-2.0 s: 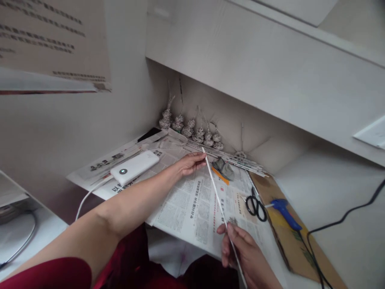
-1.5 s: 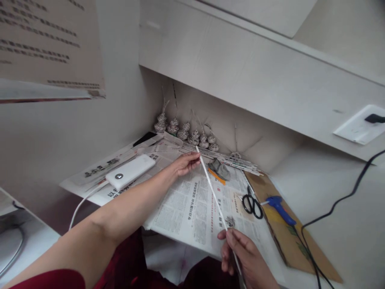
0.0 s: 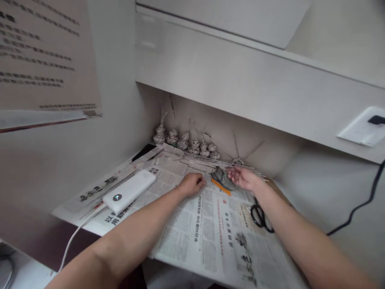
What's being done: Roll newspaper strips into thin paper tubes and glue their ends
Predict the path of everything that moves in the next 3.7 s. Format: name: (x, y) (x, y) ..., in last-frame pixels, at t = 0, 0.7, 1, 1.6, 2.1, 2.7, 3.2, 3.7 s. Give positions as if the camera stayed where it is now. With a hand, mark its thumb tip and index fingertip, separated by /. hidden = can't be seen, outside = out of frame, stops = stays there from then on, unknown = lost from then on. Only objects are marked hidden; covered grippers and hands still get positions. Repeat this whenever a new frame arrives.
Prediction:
long newspaper strip: (173, 151) (173, 151) (171, 149) (200, 169) (209, 178) (212, 186) (211, 184) (213, 183)
orange craft knife: (221, 187) (215, 182) (216, 183) hidden hidden (219, 187) (221, 189) hidden
left hand: (205, 183)/(204, 184) (200, 180)/(202, 181) (180, 164)/(182, 151) (208, 177)/(207, 176) (217, 194)/(214, 189) (216, 190)/(211, 191) (213, 184)/(212, 178) (215, 184)/(211, 175)
right hand: (233, 163)/(232, 167) (218, 179)/(216, 181) (218, 186)/(216, 187) (217, 183)/(212, 184) (219, 183)/(221, 189) (227, 184)/(224, 182) (227, 181)/(225, 186) (230, 179)/(225, 183)

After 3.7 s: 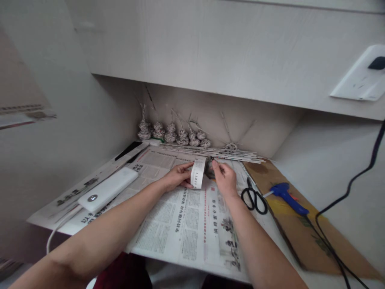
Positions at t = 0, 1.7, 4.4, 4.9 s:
long newspaper strip: (198, 171) (192, 195) (191, 219) (186, 235)
crumpled grey cloth: (209, 168) (218, 172) (214, 169) (214, 169)
left hand: (196, 172)/(197, 163) (213, 172)/(219, 169) unknown
right hand: (212, 164)/(210, 169) (198, 205)/(192, 200) (197, 180)/(199, 177) (194, 183)/(193, 180)

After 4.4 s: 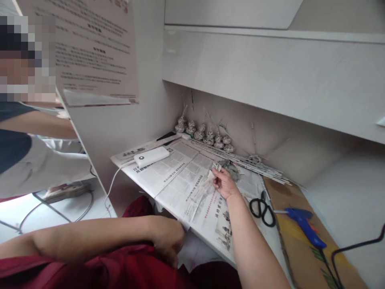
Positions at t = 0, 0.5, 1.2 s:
long newspaper strip: (199, 197) (193, 205) (197, 196)

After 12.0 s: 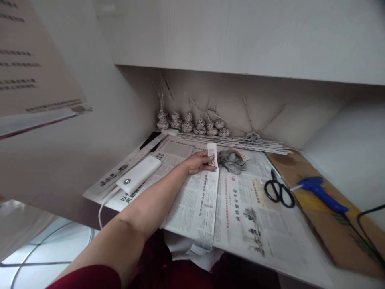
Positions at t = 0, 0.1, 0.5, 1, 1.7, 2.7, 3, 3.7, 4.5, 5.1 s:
long newspaper strip: (208, 201) (209, 201) (212, 202) (209, 203) (210, 207) (214, 207) (215, 208) (213, 208) stops
crumpled grey cloth: (231, 161) (231, 161) (231, 161) (231, 161) (232, 157) (237, 151) stops
left hand: (216, 158)/(217, 158) (216, 158)/(217, 158) (216, 157)/(217, 158) (216, 156)/(218, 158) (221, 159)/(222, 162) (226, 166)/(227, 165) (224, 166)/(227, 164) (225, 161)/(227, 163) (228, 166)/(230, 167) (229, 164)/(227, 168)

